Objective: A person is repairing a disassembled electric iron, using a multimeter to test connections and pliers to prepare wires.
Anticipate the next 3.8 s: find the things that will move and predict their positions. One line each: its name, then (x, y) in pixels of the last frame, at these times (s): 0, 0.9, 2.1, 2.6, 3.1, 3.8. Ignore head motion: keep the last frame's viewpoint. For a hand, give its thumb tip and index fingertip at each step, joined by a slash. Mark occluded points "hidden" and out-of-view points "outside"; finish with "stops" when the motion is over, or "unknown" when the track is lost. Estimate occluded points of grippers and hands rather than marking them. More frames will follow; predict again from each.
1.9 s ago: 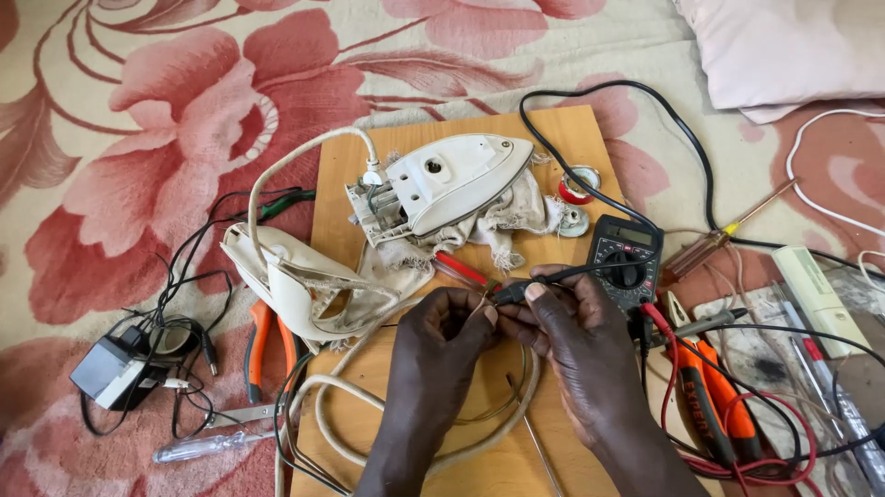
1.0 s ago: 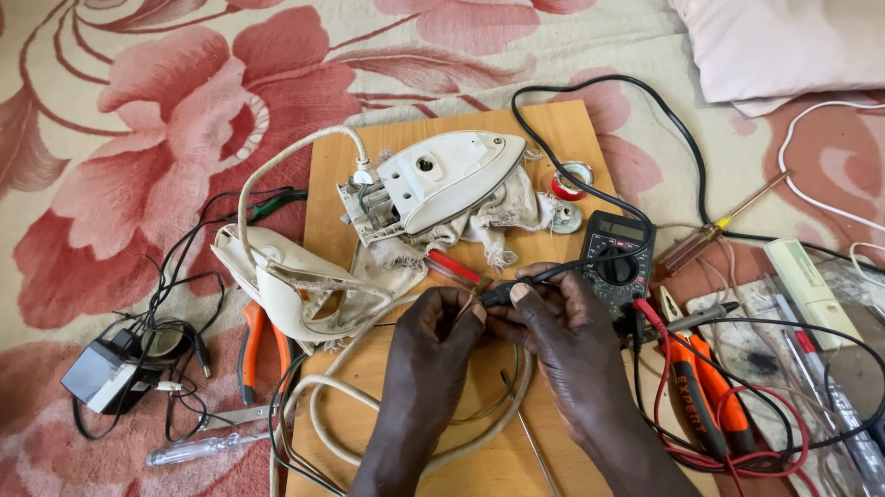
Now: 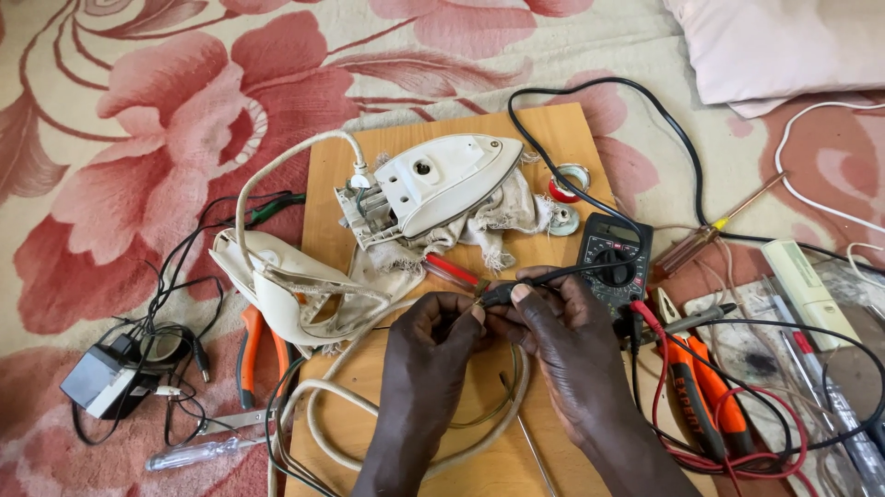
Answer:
left hand: (481, 309)/(483, 312) (459, 295)/(468, 287) (471, 297)/(478, 309) (475, 299)/(482, 310) (477, 304)/(479, 303) (473, 303)/(475, 303)

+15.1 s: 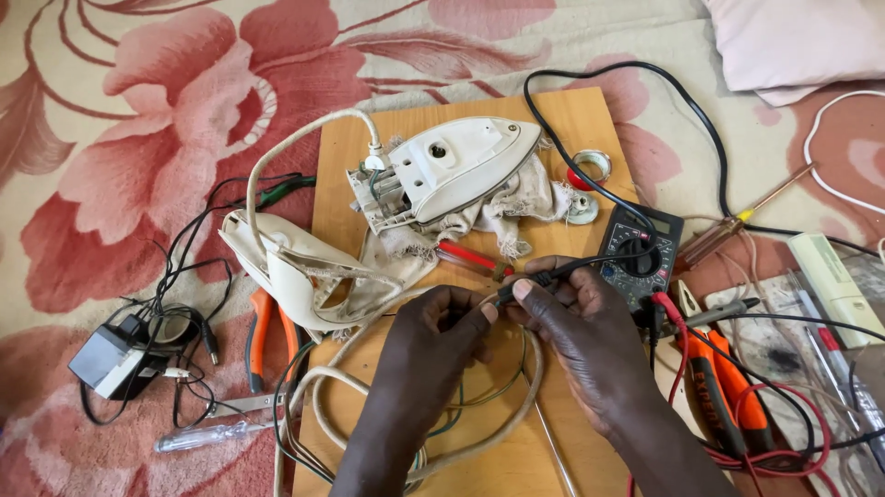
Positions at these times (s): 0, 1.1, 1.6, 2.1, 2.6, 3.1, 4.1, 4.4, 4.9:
right hand: (523, 288)/(527, 274) (521, 289)/(526, 274) (523, 290)/(525, 273) (525, 286)/(528, 273) (524, 288)/(526, 270) (527, 285)/(524, 265) (534, 275)/(527, 296) (538, 275)/(524, 297) (543, 276)/(525, 302)

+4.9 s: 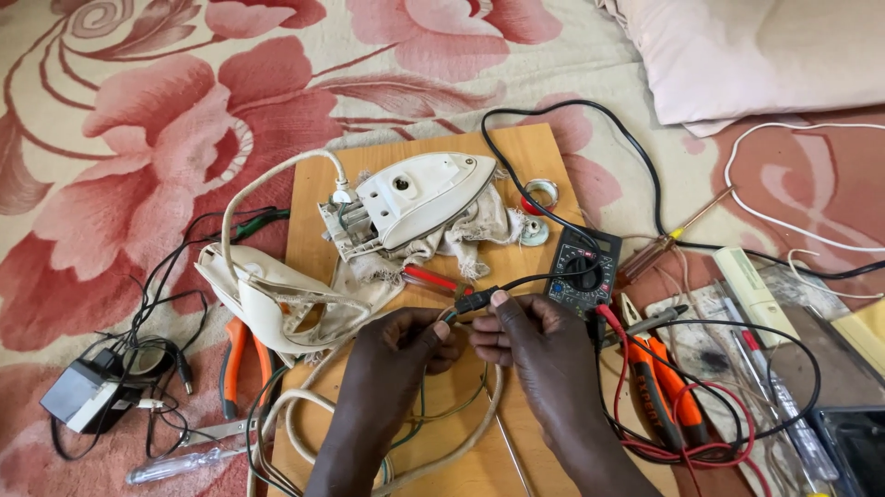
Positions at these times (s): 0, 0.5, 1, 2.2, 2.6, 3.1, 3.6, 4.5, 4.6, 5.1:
right hand: (497, 295)/(484, 319) (500, 307)/(491, 313) (509, 310)/(501, 310) (853, 305)/outside (824, 313)/(881, 318) (786, 335)/outside (841, 308)/(877, 319) (839, 311)/outside (836, 309)/outside (855, 306)/(875, 316)

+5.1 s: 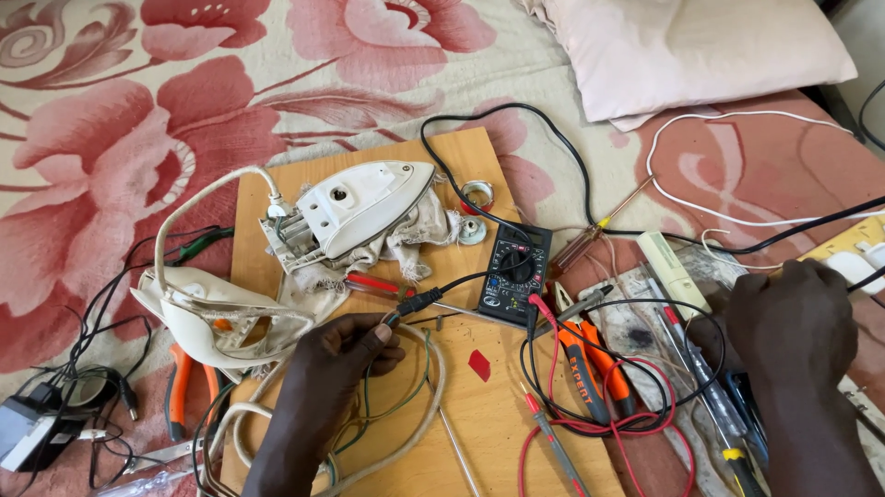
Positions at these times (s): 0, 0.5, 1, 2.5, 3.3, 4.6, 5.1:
right hand: (764, 276)/(783, 283) (715, 246)/(709, 233) (539, 248)/(534, 238) (359, 189)/(357, 198) (355, 183)/(353, 193) (346, 190)/(353, 205) (562, 212)/(566, 216)

